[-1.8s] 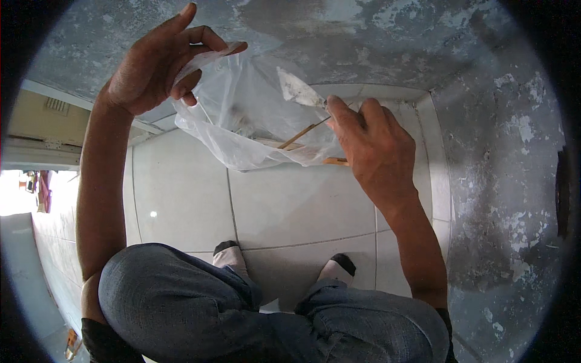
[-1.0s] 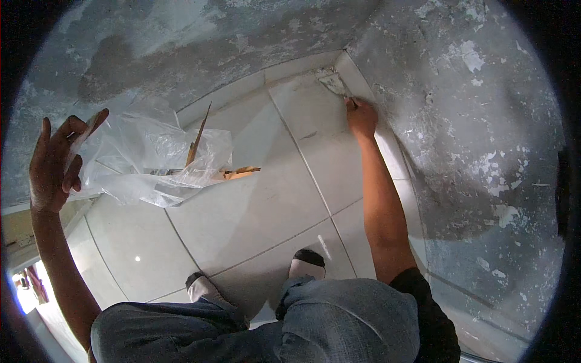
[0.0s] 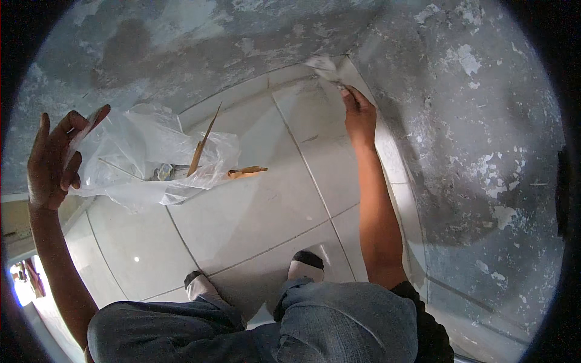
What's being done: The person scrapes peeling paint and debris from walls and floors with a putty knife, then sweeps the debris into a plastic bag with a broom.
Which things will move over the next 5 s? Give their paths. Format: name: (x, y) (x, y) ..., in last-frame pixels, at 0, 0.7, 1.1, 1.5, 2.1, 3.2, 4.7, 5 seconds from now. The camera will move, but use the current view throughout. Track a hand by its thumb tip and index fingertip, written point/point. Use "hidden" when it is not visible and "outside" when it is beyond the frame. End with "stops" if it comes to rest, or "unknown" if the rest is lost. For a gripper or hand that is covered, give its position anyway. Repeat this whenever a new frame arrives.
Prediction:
metal putty knife: (329, 73) (367, 150) (342, 100) (336, 89) (369, 118) (369, 118) (364, 113) (364, 113)
left hand: (67, 144)/(84, 129) (47, 131)/(75, 129) (66, 138)/(81, 119) (65, 140)/(78, 122) (36, 113)/(91, 114) (55, 115)/(96, 131) (52, 115)/(100, 126) (48, 112)/(97, 118)
right hand: (344, 93)/(344, 88) (379, 164)/(380, 163) (356, 114)/(357, 117) (346, 105)/(349, 107) (374, 140)/(362, 145) (374, 138)/(371, 144) (360, 137)/(367, 134) (362, 136)/(371, 134)

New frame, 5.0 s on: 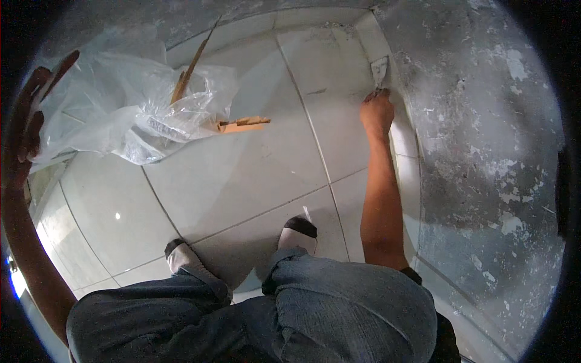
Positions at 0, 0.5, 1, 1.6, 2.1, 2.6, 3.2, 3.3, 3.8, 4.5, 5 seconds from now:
clear plastic bag with debris: (132, 107) (131, 111) (127, 103) (136, 105) (113, 116) (112, 114) (114, 112) (115, 110) (86, 111) (96, 228) (95, 236)
metal putty knife: (379, 74) (378, 69) (380, 77) (401, 120) (350, 33) (290, 39) (276, 28) (277, 25) (362, 63) (170, 90) (197, 52)
right hand: (374, 98)/(384, 98) (370, 95)/(383, 82) (371, 90)/(382, 82) (397, 138)/(402, 133) (343, 50)/(344, 47) (289, 60)/(294, 49) (250, 46)/(281, 31) (246, 48)/(275, 34) (354, 87)/(349, 81) (179, 102)/(182, 102) (184, 86)/(185, 73)

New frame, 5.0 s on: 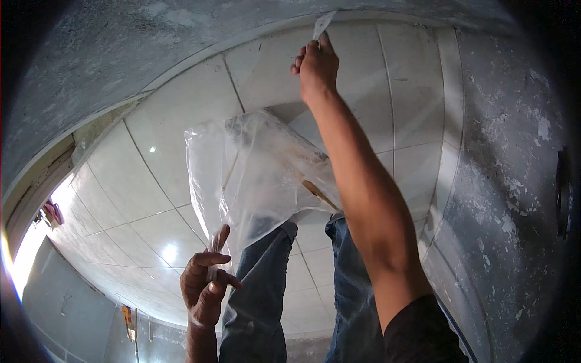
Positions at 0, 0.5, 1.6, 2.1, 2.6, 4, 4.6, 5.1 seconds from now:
clear plastic bag with debris: (254, 172) (259, 168) outside hidden outside (119, 347) (82, 310) (52, 289)
metal putty knife: (321, 26) (349, 21) outside hidden outside (118, 362) (83, 326) (56, 299)
blue long-handled broom: (457, 331) (457, 331) (457, 331) (450, 319) (428, 353) (48, 227) (36, 231) (42, 256)
left hand: (215, 285)/(225, 259) (208, 273)/(222, 251) outside unknown
right hand: (307, 53)/(306, 40) (328, 29)/(330, 25) outside (483, 356)/(487, 353) outside (35, 286)/(40, 295) unknown

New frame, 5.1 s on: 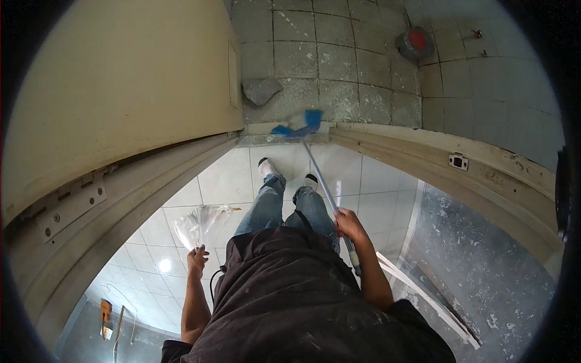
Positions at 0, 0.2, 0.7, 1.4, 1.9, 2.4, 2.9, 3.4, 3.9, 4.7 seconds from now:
clear plastic bag with debris: (202, 224) (197, 216) (209, 219) (224, 187) (238, 119) (254, 61) (247, 63) (244, 58) (270, 12) outside
metal putty knife: (197, 236) (185, 232) (184, 217) (200, 218) (225, 150) hidden hidden hidden (238, 6) outside
blue long-handled broom: (322, 181) (338, 157) (326, 118) (375, 57) (344, 35) outside outside outside (404, 21) (432, 49)
left hand: (202, 246)/(205, 250) (190, 241)/(194, 245) (191, 227)/(194, 233) (206, 222)/(209, 232) (234, 159)/(236, 170) (236, 107)/(236, 117) (232, 89)/(232, 99) (232, 70)/(231, 79) (243, 10)/(243, 19) outside
right hand: (336, 213)/(334, 217) (340, 189)/(339, 188) (331, 154)/(336, 148) (380, 89)/(383, 89) (360, 65)/(361, 69) (375, 35)/(373, 38) (355, 14)/(358, 18) (398, 28)/(397, 32) (409, 51)/(408, 53) (418, 71)/(415, 75)

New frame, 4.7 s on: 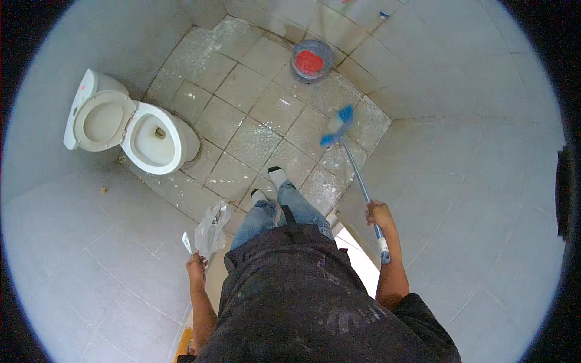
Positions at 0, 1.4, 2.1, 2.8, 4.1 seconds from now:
clear plastic bag with debris: (212, 229) (218, 215) (245, 193) (232, 211) (229, 216)
metal putty knife: (188, 243) (183, 212) (205, 188) (199, 203) (196, 220)
blue long-handled broom: (359, 179) (367, 199) (370, 195) (359, 218) (330, 213)
left hand: (195, 251)/(200, 258) (189, 226)/(189, 234) (210, 202)/(208, 210) (205, 217)/(205, 224) (207, 227)/(210, 231)
right hand: (364, 204)/(364, 208) (367, 215)/(363, 219) (365, 213)/(360, 219) (343, 263)/(353, 255) (352, 269)/(350, 261)

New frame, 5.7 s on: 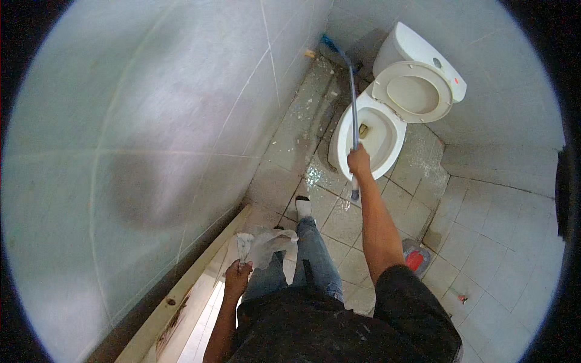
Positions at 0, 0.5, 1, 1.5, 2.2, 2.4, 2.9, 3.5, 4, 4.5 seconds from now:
clear plastic bag with debris: (267, 245) (271, 235) (262, 245) (254, 272) (253, 264) (253, 273) (258, 265) (255, 262) (245, 262) (240, 266)
metal putty knife: (243, 248) (244, 244) (239, 255) (237, 265) (235, 258) (227, 259) (224, 253) (223, 255) (222, 250) (215, 253)
blue long-handled broom: (354, 109) (330, 148) (339, 132) (316, 218) (315, 215) (324, 234) (345, 266) (308, 233) (317, 230) (323, 265)
left hand: (250, 264)/(248, 267) (251, 260)/(249, 263) (246, 272)/(243, 273) (238, 281)/(237, 279) (237, 272)/(236, 273) (233, 273)/(233, 274) (231, 266)/(232, 270) (229, 268)/(230, 270) (226, 262)/(228, 264) (220, 266)/(222, 267)
right hand: (351, 153)/(355, 149) (337, 194)/(337, 183) (336, 167)/(343, 161) (333, 268)/(338, 253) (320, 253)/(324, 245) (334, 275)/(339, 265) (352, 316)/(356, 308) (319, 268)/(323, 262) (327, 280)/(332, 272) (334, 300)/(336, 297)

